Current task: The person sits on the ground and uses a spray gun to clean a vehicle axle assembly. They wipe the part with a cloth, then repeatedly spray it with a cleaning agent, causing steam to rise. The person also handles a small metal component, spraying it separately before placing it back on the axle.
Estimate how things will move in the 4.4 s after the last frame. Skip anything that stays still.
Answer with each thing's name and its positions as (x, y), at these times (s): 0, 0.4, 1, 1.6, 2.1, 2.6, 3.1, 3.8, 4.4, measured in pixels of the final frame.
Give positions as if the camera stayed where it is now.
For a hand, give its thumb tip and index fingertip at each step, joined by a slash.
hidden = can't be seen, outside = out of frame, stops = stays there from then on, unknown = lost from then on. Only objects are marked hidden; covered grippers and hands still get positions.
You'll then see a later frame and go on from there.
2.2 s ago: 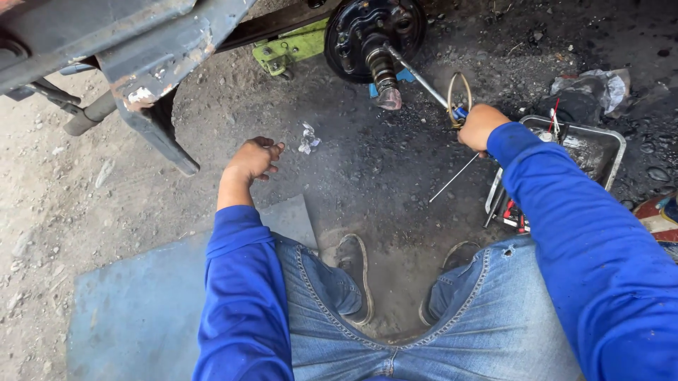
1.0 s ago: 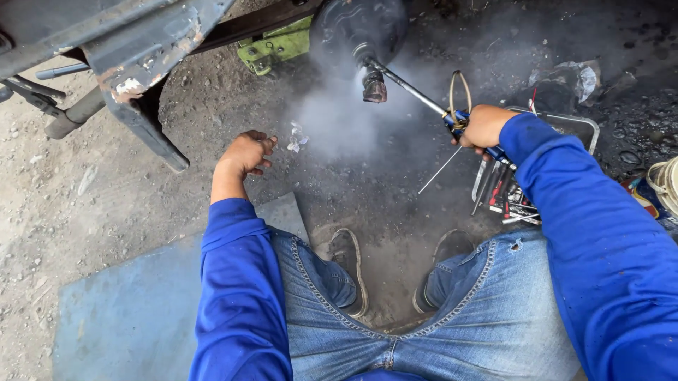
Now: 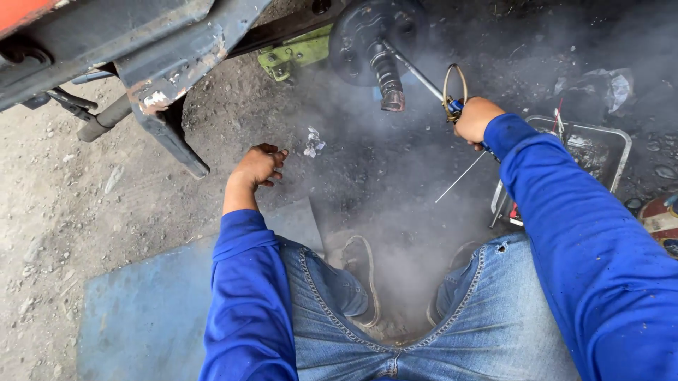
blue spray gun with long metal wand: (449, 105) (471, 91) (463, 94) (464, 89) (435, 95) (427, 95) (420, 96) (428, 102) (427, 102)
left hand: (288, 151)/(276, 150) (284, 150)/(272, 149) (285, 151)/(273, 149) (284, 149)/(275, 146) (285, 148)/(276, 147) (310, 149)/(310, 137) (395, 78)/(376, 73) (413, 86)/(386, 63) (415, 85)/(387, 65)
right hand: (459, 130)/(467, 132) (476, 120)/(480, 122) (465, 120)/(472, 122) (469, 118)/(475, 118) (442, 116)/(449, 116) (437, 118)/(445, 119) (432, 123)/(440, 122) (435, 127)/(442, 124) (433, 128)/(440, 129)

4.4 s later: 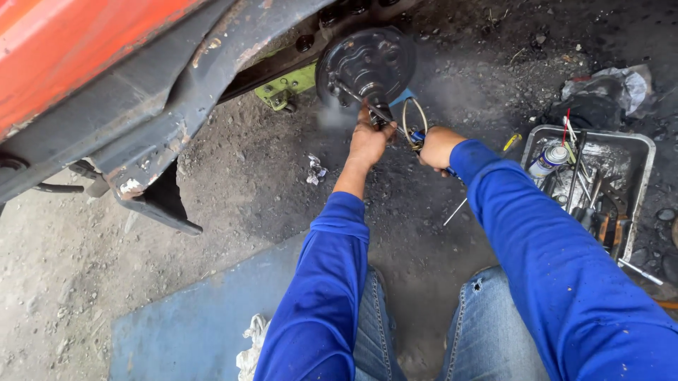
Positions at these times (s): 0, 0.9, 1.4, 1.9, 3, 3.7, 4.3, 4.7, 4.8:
blue spray gun with long metal wand: (413, 135) (412, 135) (413, 124) (417, 100) (420, 104) (408, 99) (407, 106) (413, 111) (413, 113)
left hand: (398, 121)/(368, 101) (393, 121)/(368, 100) (393, 115)/(367, 95) (388, 106)/(365, 81) (395, 106)/(371, 88) (386, 92)/(363, 88) (389, 91)/(364, 92) (390, 95)/(363, 90) (391, 97)/(364, 92)
right hand: (422, 162)/(431, 161) (422, 161)/(432, 158) (429, 148)/(433, 149) (442, 117)/(445, 122) (445, 125)/(441, 132) (430, 120)/(438, 124) (420, 108)/(435, 119) (427, 135)/(440, 130) (423, 136)/(436, 133)

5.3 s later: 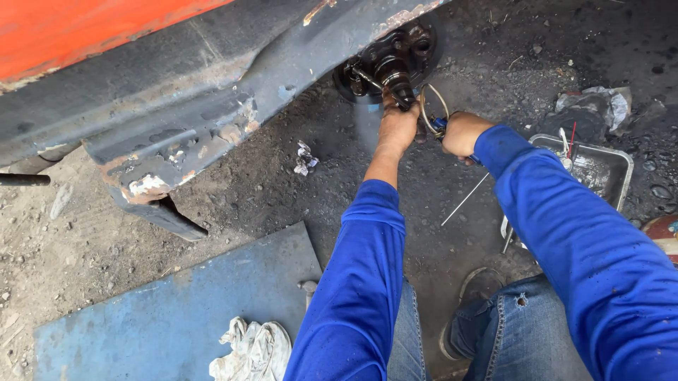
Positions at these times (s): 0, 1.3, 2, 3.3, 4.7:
blue spray gun with long metal wand: (435, 123) (447, 104) (451, 126) (509, 148) (516, 142)
left hand: (424, 95)/(389, 90) (429, 94)/(392, 76) (413, 99)/(388, 85) (351, 85)/(344, 77) (354, 85)/(350, 76)
right hand: (448, 148)/(457, 144) (473, 126)/(472, 132) (456, 154)/(463, 152) (512, 179)/(507, 152) (514, 166)/(510, 141)

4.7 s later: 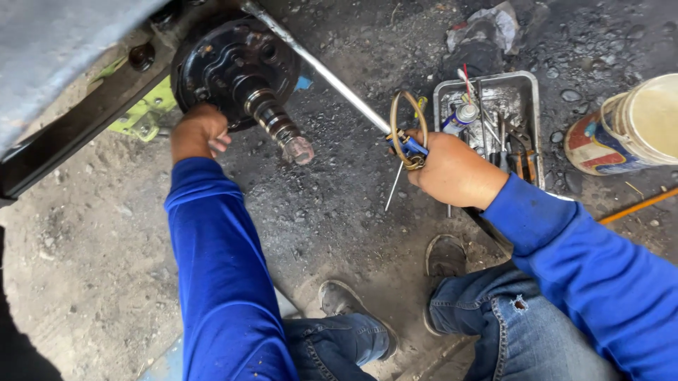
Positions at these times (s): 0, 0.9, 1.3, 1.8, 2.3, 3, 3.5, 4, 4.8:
blue spray gun with long metal wand: (400, 141) (406, 134) (416, 131) (414, 133) (409, 135) stops
left hand: (219, 128)/(215, 116) (222, 134)/(213, 115) (219, 130)/(214, 120) (228, 136)/(224, 134) (226, 127)/(224, 131) (236, 113)/(224, 125) (234, 115)/(228, 125) (236, 113)/(225, 125) (229, 116)/(223, 124)
right hand: (407, 170)/(396, 139) (412, 168)/(403, 136) (419, 165)/(413, 132) (418, 166)/(410, 135) (412, 169)/(406, 136) (416, 169)/(408, 138) (416, 169)/(410, 137) (415, 169)/(408, 137) (411, 173)/(404, 140)

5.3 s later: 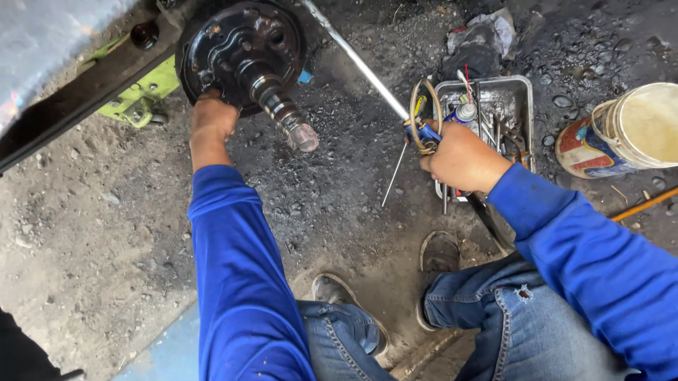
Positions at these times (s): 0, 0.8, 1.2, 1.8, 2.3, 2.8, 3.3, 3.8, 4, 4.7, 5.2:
blue spray gun with long metal wand: (417, 127) (416, 123) (424, 125) (427, 120) (425, 122) (432, 117) (515, 87) (511, 114) (500, 127) (462, 134) (455, 139)
left hand: (237, 113)/(226, 95) (214, 118)/(236, 113) (211, 109)/(233, 98) (214, 97)/(242, 96) (220, 99)/(244, 97) (227, 105)/(244, 99) (239, 131)/(243, 141) (235, 281)/(231, 268) (221, 295)/(221, 289) (236, 270)/(238, 265) (237, 269)/(238, 265)
right hand: (427, 160)/(422, 128) (420, 167)/(413, 133) (424, 167)/(424, 135) (421, 163)/(424, 131) (418, 165)/(423, 135) (427, 162)/(430, 133) (506, 140)/(491, 139) (501, 136)/(502, 137) (488, 139)/(493, 138) (461, 145)/(472, 130) (452, 149)/(462, 140)

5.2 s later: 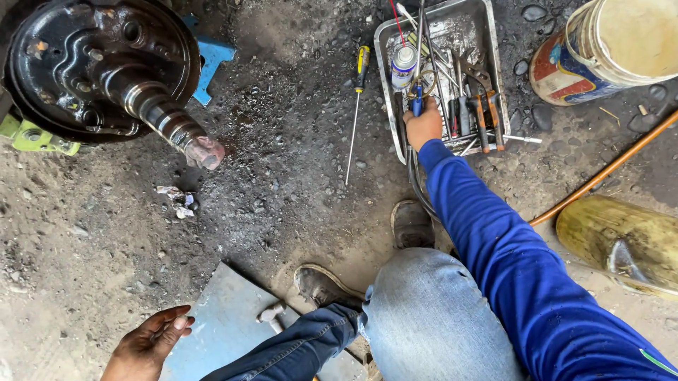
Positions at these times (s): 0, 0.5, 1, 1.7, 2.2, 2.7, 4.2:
blue spray gun with long metal wand: (417, 93) (413, 91) (413, 91) (413, 91) hidden hidden (446, 64)
small dark metal cylinder: hidden (436, 102) (437, 102) (276, 233) (223, 276) (232, 271) (153, 250)
left hand: (182, 319)/(188, 309) (183, 317)/(189, 309) (188, 318)/(192, 308) (279, 301)/(219, 241) (227, 288)/(191, 280) (214, 297)/(198, 296) (151, 267)/(151, 260)
right hand: (409, 113)/(419, 99) (459, 112)/(454, 97) (439, 111)/(442, 99) (309, 243)/(274, 208) (255, 271)/(220, 244) (247, 230)/(258, 235) (431, 95)/(440, 89)

